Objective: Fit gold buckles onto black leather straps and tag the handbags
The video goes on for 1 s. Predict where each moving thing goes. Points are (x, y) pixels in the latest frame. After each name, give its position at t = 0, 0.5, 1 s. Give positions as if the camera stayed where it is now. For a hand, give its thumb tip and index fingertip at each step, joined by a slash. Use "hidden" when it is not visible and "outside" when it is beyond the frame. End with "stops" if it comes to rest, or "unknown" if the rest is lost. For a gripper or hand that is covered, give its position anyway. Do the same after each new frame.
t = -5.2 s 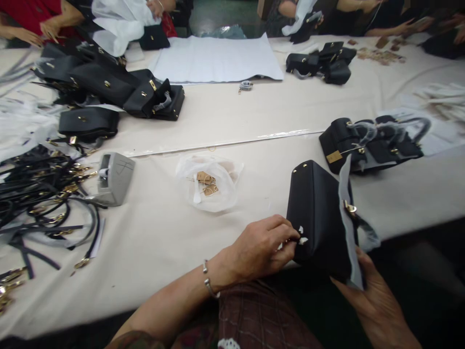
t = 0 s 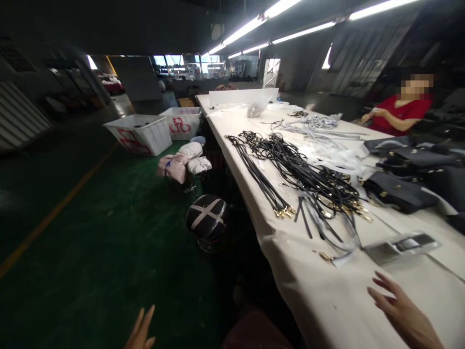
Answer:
left hand: (150, 348)/(154, 314) (215, 222)/(219, 218) (244, 189)/(242, 190)
right hand: (372, 287)/(371, 277) (294, 185)/(294, 188) (282, 177)/(283, 178)

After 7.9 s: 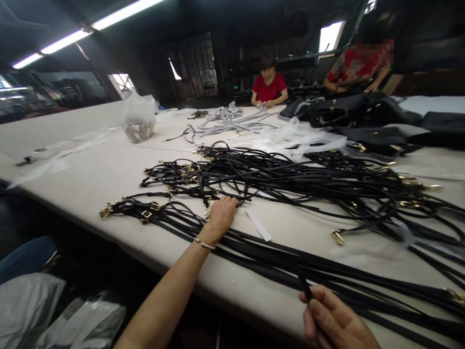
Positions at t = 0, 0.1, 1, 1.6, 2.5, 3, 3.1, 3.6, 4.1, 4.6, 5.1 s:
long black leather strap: hidden (310, 302) outside (297, 340) (286, 347) outside outside (285, 332) outside outside outside
gold buckle on short black strap: (211, 210) (213, 208) (254, 329) (253, 307) (269, 330) (280, 347) (275, 337) (283, 333) outside outside outside
left hand: (237, 210)/(238, 208) (236, 206)/(237, 206) outside/(265, 326) (250, 306)/(266, 307) (265, 318)/(271, 337) (273, 335)/(279, 345) (268, 327)/(277, 336) (284, 331)/(279, 329) outside outside outside

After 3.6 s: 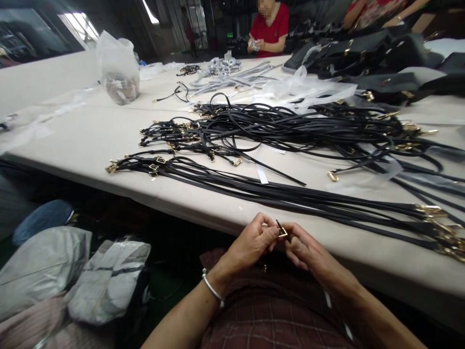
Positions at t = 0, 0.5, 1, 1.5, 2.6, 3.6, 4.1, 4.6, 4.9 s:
long black leather strap: (283, 233) (332, 245) (327, 240) (320, 243) (299, 281) (264, 239) (281, 243) (286, 246) (280, 249)
gold buckle on short black strap: (282, 233) (314, 265) (302, 253) (299, 252) (297, 252) (283, 235) (270, 243) (275, 248) (276, 247)
left hand: (284, 230)/(278, 233) (316, 263)/(319, 268) (303, 254)/(295, 260) (300, 253)/(300, 254) (303, 255)/(301, 244) (299, 258)/(295, 239) (277, 253)/(275, 242) (283, 258)/(278, 245) (281, 259)/(276, 242)
right hand: (285, 236)/(273, 228) (359, 204)/(317, 197) (327, 244)/(312, 236) (318, 243)/(312, 244) (312, 272)/(298, 254) (262, 237)/(262, 245) (286, 237)/(303, 267) (286, 245)/(313, 272) (273, 243)/(297, 268)

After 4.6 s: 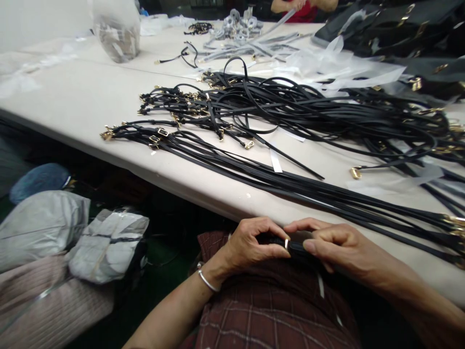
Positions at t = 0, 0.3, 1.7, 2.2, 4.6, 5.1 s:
long black leather strap: (299, 242) (293, 245) (277, 237) (279, 228) hidden (276, 228)
gold buckle on short black strap: (286, 243) (288, 243) (273, 232) (284, 229) hidden hidden
left hand: (295, 255)/(289, 240) (293, 255)/(287, 237) (275, 235)/(273, 234) (294, 242)/(289, 227) unknown
right hand: (302, 243)/(327, 273) (287, 239)/(310, 267) (281, 242)/(278, 245) (285, 231)/(299, 243) unknown

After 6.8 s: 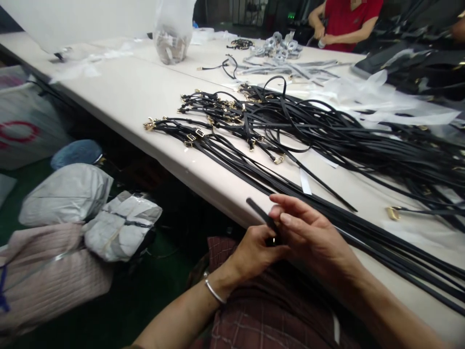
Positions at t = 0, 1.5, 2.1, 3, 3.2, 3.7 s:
long black leather strap: (266, 219) (275, 241) (295, 227) (285, 232) (288, 241) (271, 236)
gold buckle on short black strap: (273, 240) (282, 242) (282, 229) (311, 233) (306, 241) (284, 235)
left hand: (300, 254)/(297, 246) (293, 259)/(286, 216) (271, 233)/(263, 233) (250, 230)/(247, 226) (273, 244)/(277, 243) (259, 250)/(263, 239)
right hand: (283, 214)/(276, 200) (282, 235)/(293, 251) (276, 237)/(283, 232) (296, 237)/(297, 230) (300, 231)/(293, 233) (291, 239)/(284, 235)

